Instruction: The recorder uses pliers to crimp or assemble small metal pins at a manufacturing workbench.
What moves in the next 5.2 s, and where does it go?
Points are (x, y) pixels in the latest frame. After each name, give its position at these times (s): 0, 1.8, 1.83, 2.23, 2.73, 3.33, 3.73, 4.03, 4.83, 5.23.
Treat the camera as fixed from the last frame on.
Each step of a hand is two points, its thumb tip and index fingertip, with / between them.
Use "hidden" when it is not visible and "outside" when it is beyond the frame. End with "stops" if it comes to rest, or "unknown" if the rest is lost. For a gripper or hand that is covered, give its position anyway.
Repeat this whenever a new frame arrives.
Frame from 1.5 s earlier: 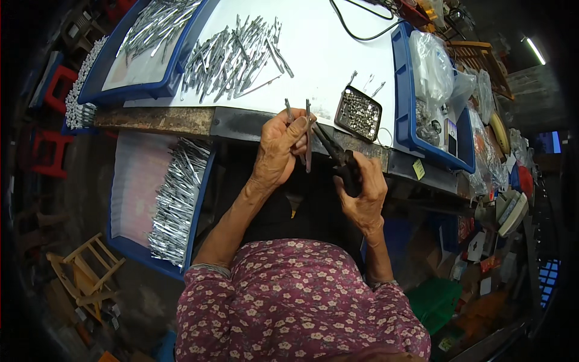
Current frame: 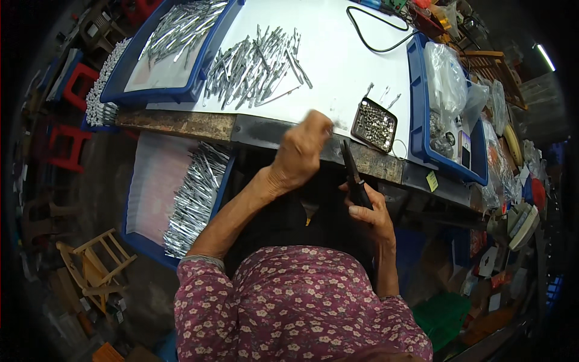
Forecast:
black needle-nose pliers: (355, 177) (359, 148) (359, 147) (370, 154) (350, 171) (349, 173) (349, 185) (345, 193) (307, 203) (313, 202)
small bunch of metal pins: hidden (322, 128) (322, 128) (321, 127) (313, 150) (320, 154) (329, 165) (327, 161) hidden hidden
left hand: (323, 133)/(328, 129) (333, 141)/(335, 138) (334, 143)/(336, 139) (334, 140)/(335, 135) (316, 133)/(323, 132) (325, 140)/(331, 140) (328, 152)/(328, 144) (319, 162)/(318, 153) (195, 179)/(190, 174) (191, 180)/(182, 169)
right hand: (351, 214)/(344, 193) (355, 168)/(369, 147) (356, 167)/(370, 147) (363, 169)/(379, 149) (350, 188)/(366, 169) (347, 191)/(361, 173) (343, 219)/(341, 201) (345, 224)/(335, 203) (313, 233)/(312, 216) (314, 230)/(315, 212)

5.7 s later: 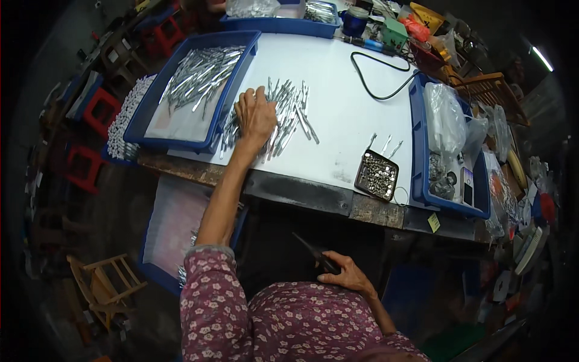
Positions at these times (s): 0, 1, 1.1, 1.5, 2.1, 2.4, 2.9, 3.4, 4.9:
black needle-nose pliers: (318, 255) (309, 257) (309, 256) (306, 258) (307, 260) (308, 260) (308, 259) (313, 260) (360, 196)
slim metal pin: hidden hidden hidden hidden hidden hidden hidden (344, 125) (331, 184)
left hand: (273, 103)/(264, 91) (299, 104)/(299, 92) (299, 105)/(299, 94) (302, 119)/(304, 109) (310, 143)/(312, 137) (318, 132)/(321, 126) (325, 135)/(326, 131) (343, 132)/(341, 127) (328, 186)/(331, 183)
right hand: (319, 280)/(319, 260) (312, 278)/(310, 259) (311, 278)/(310, 260) (310, 281)/(311, 258) (310, 284)/(310, 262) (310, 284)/(311, 263) (312, 284)/(313, 262) (317, 285)/(314, 262) (354, 217)/(365, 199)

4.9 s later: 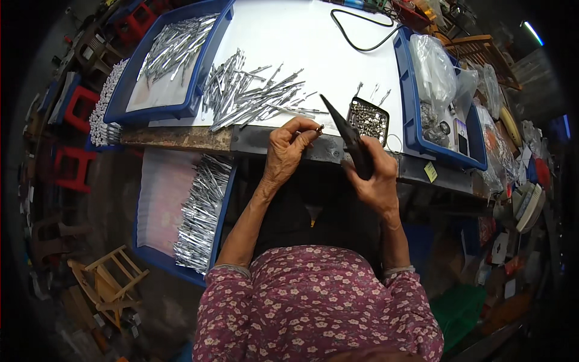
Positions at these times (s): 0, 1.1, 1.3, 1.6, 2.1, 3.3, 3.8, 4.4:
black needle-nose pliers: (350, 138) (341, 158) (342, 161) (344, 162) (344, 167) (335, 194) (330, 198) (326, 203)
slim metal pin: (318, 130) (307, 139) (310, 145) (315, 151) (319, 155) hidden hidden hidden
left hand: (315, 132)/(318, 130) (301, 129)/(307, 126) (304, 129)/(310, 128) (307, 136)/(313, 136) (313, 142)/(315, 142) (296, 112)/(294, 105) (297, 111)/(300, 107) (300, 104)/(300, 102)
right hand: (346, 162)/(356, 141) (344, 176)/(355, 154) (345, 176)/(357, 156) (348, 176)/(359, 158) (342, 187)/(349, 168) (338, 221)/(328, 211) (334, 228)/(324, 215) (329, 230)/(320, 218)

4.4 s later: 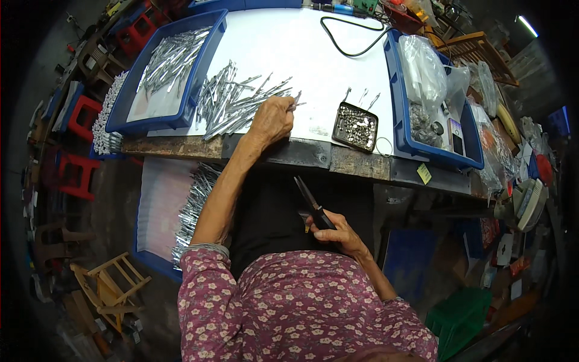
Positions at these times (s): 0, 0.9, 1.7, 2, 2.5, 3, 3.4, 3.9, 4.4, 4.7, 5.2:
black needle-nose pliers: (316, 208) (311, 213) (310, 215) (312, 213) (314, 212) (324, 204) (335, 199) (329, 174) (326, 175) (326, 175) (328, 189)
slim metal pin: hidden hidden hidden hidden hidden (276, 118) (279, 126) (275, 135) (275, 142) (275, 144) hidden
slim metal pin: hidden hidden hidden (289, 80) (287, 98) (292, 126) (294, 146) (293, 157) (292, 165) (293, 167) (310, 167)
left hand: (288, 113)/(289, 110) (298, 97)/(297, 95) (303, 90)/(298, 90) (296, 85)/(298, 86) (297, 98)/(301, 102) (289, 117)/(293, 116) (291, 132)/(294, 132) (286, 141)/(295, 139) (285, 149)/(290, 145) (287, 151)/(288, 149) (299, 159)/(301, 152)
right hand: (318, 235)/(310, 223) (315, 237)/(307, 227) (313, 239)/(306, 229) (315, 238)/(307, 228) (317, 239)/(308, 227) (325, 236)/(316, 220) (327, 228)/(328, 205) (326, 195)/(338, 171) (328, 188)/(339, 170) (329, 190)/(338, 171) (327, 222)/(324, 208)

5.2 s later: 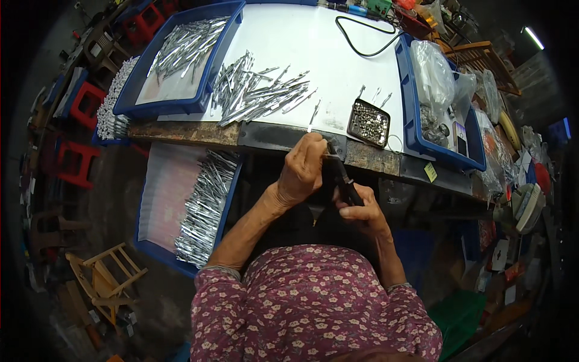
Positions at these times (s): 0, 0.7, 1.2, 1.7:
black needle-nose pliers: (344, 180) (329, 195) (327, 197) (347, 183)
slim metal pin: (329, 157) hidden hidden (306, 114)
slim metal pin: (314, 114) (314, 114) (327, 96) (318, 137)
left hand: (318, 149)/(322, 142) (322, 107)/(313, 101) (320, 110)/(313, 104) (315, 120)/(314, 124)
right hand: (343, 212)/(339, 199) (327, 219)/(326, 210) (326, 223)/(328, 213) (338, 211)/(345, 183)

